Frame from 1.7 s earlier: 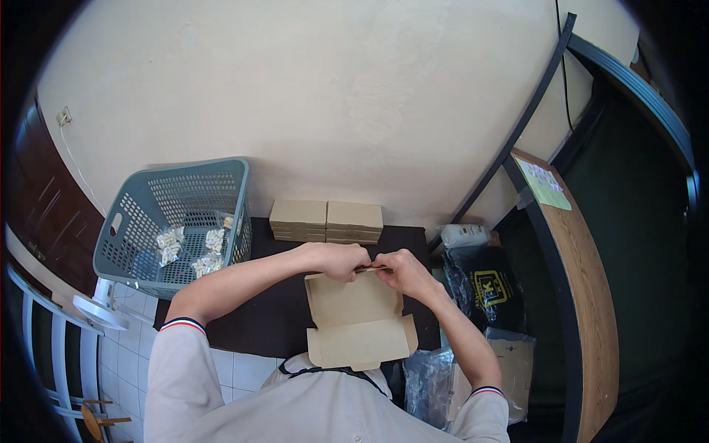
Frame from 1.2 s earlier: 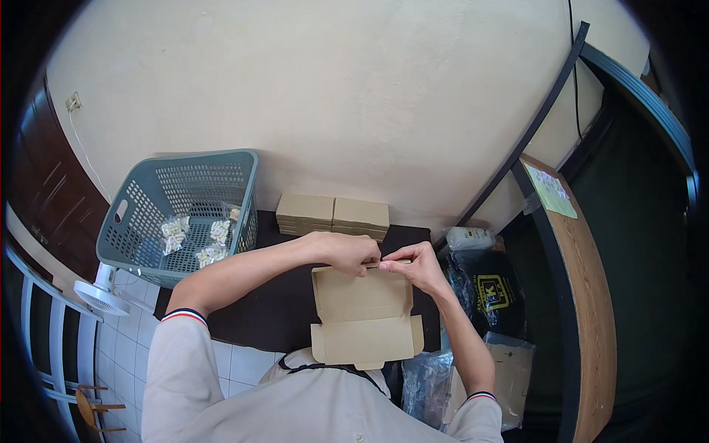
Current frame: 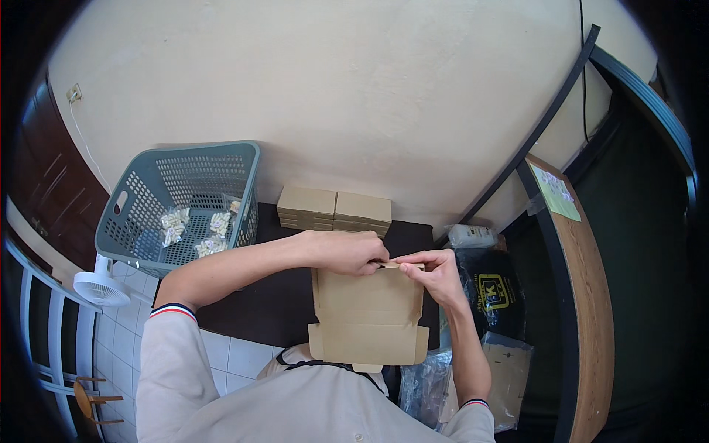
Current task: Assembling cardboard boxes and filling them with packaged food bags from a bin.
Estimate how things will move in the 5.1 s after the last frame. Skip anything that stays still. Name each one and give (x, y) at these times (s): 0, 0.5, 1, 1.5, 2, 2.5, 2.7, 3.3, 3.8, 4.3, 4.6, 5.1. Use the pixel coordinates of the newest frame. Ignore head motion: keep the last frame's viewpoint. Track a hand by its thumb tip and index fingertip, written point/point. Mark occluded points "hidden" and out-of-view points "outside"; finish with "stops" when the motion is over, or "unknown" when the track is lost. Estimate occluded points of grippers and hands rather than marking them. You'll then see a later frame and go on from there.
brown cardboard mailer box: (368, 313) (356, 312) (362, 309) (355, 329) (349, 327) (354, 312) (359, 305) (361, 302) (354, 276) (338, 288) (340, 298) (338, 310)
left hand: (373, 268)/(381, 264) (347, 267)/(370, 269) (349, 259)/(354, 254) (325, 281)/(332, 279) (332, 283)/(333, 277) (328, 271)/(326, 267) (330, 271)/(329, 264) (326, 282)/(338, 269) (335, 306)/(335, 302) (309, 290)/(305, 290) (309, 306)/(316, 302) (306, 287)/(299, 277)
right hand: (400, 265)/(397, 258) (388, 261)/(385, 255) (400, 259)/(396, 257) (385, 274)/(383, 274) (380, 278)/(379, 274) (375, 252)/(373, 247) (375, 251)/(374, 241) (375, 250)/(375, 237) (409, 290)/(426, 286) (371, 306)/(380, 299) (368, 311)/(367, 304) (366, 315)/(367, 312)

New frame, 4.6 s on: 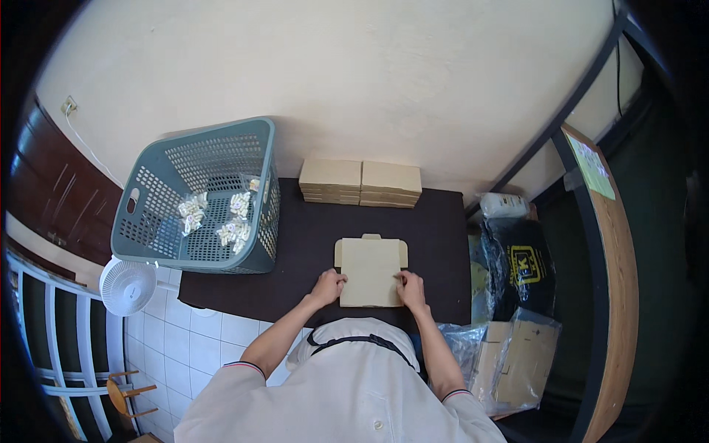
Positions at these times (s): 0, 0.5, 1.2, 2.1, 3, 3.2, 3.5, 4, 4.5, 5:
brown cardboard mailer box: (370, 271) (369, 284) (367, 289) (368, 303) (370, 302) (369, 304) (366, 304) (374, 239) stops
left hand: (338, 281)/(346, 277) (334, 261)/(326, 252) (343, 285)/(341, 258) (344, 295)/(340, 289) (351, 301)/(342, 292) (355, 311)/(342, 288) (350, 309)/(336, 284) (341, 247)/(326, 242) (297, 328)/(291, 323) (242, 227)/(235, 219)
right hand: (399, 284)/(397, 276) (397, 288)/(398, 285) (396, 288)/(400, 273) (397, 292)/(400, 288) (401, 291)/(393, 294) (401, 297)/(399, 296) (398, 297)/(399, 298) (416, 255)/(414, 253) (380, 296)/(378, 289) (367, 306)/(364, 303)

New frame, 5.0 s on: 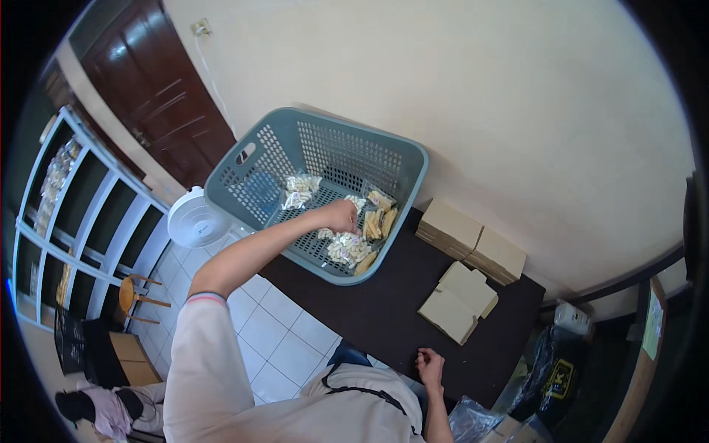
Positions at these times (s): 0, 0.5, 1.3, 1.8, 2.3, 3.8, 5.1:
clear bag of yellow snack sticks: (366, 262) (370, 272) (372, 203) (460, 293) (462, 328) (453, 346) (440, 313)
left hand: (351, 236)/(346, 224) (354, 284)/(376, 262) (372, 208)/(376, 208) (466, 307)/(469, 287) (478, 311)/(479, 309) (467, 322)/(466, 321) (434, 336)/(443, 311)
right hand: (419, 353)/(418, 349) (415, 379)/(414, 377) (451, 349)/(448, 347) (490, 311)/(492, 297) (492, 312)/(506, 298) (467, 339)/(479, 321) (454, 319)/(462, 314)

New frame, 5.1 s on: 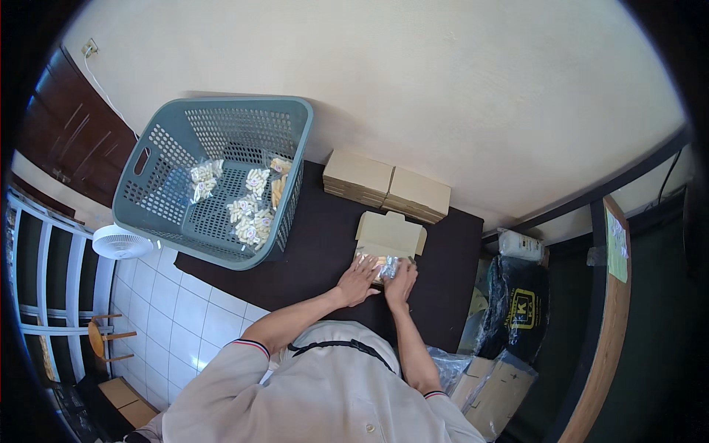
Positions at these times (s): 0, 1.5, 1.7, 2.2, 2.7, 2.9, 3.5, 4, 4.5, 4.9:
clear bag of white snacks: (259, 223) (268, 195) (236, 148) (377, 272) (400, 268) (395, 273) (394, 269) (395, 273) (395, 267) (395, 267)
left hand: (379, 292)/(382, 264) (271, 185)/(269, 183) (240, 140)/(233, 148) (369, 210)/(366, 152) (389, 257)/(387, 256) (389, 267)/(384, 267) (381, 285)/(389, 258) (377, 294)/(391, 263) (378, 288)/(387, 260) (377, 279)/(389, 259)
right hand: (397, 271)/(404, 264) (415, 313)/(415, 310) (411, 292)/(409, 290) (393, 233)/(400, 210) (412, 252)/(418, 244) (409, 270)/(416, 263) (381, 283)/(398, 266) (374, 288)/(396, 265) (385, 283)/(397, 263) (387, 277)/(398, 260)

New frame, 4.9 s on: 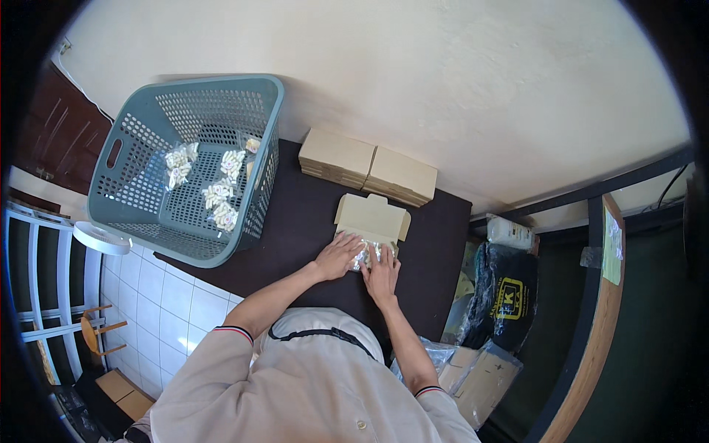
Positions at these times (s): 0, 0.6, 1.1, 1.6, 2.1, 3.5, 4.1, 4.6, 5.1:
brown cardboard mailer box: (370, 230) (368, 239) (350, 277) (345, 298) (341, 290) (358, 274) (346, 272) (352, 286) (355, 287)
clear bag of white snacks: (369, 255) (352, 302) (352, 302) (352, 302) (352, 302) hidden hidden hidden hidden
left hand: (353, 266)/(364, 244) (345, 235)/(336, 217) (324, 269)/(327, 253) (313, 287)/(315, 270) (310, 283)/(304, 282) (329, 267)/(336, 240) (329, 275)/(324, 258) (347, 275)/(351, 232) (341, 291)/(355, 244)
right hand: (363, 263)/(373, 246) (394, 243)/(407, 226) (372, 284)/(379, 271) (376, 300)/(377, 287) (375, 282)/(379, 289) (377, 297)/(381, 271) (343, 298)/(349, 266) (352, 286)/(367, 257) (346, 293)/(370, 263)

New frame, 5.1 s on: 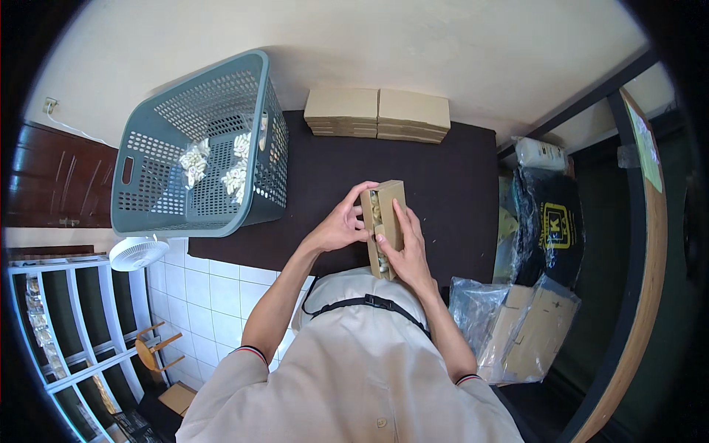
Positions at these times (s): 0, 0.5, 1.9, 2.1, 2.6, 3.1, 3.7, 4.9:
left hand: (372, 236)/(376, 184) (371, 236)/(372, 186) (374, 232)/(371, 188) (369, 232)/(367, 189) (371, 232)/(361, 190) (372, 239)/(355, 210) (380, 241)/(372, 219) (384, 249)/(375, 222)
right hand: (379, 238)/(397, 201) (373, 242)/(388, 204) (379, 239)/(386, 206) (378, 243)/(378, 211) (380, 244)/(373, 220) (382, 254)/(378, 224) (383, 247)/(386, 221) (389, 240)/(400, 223)

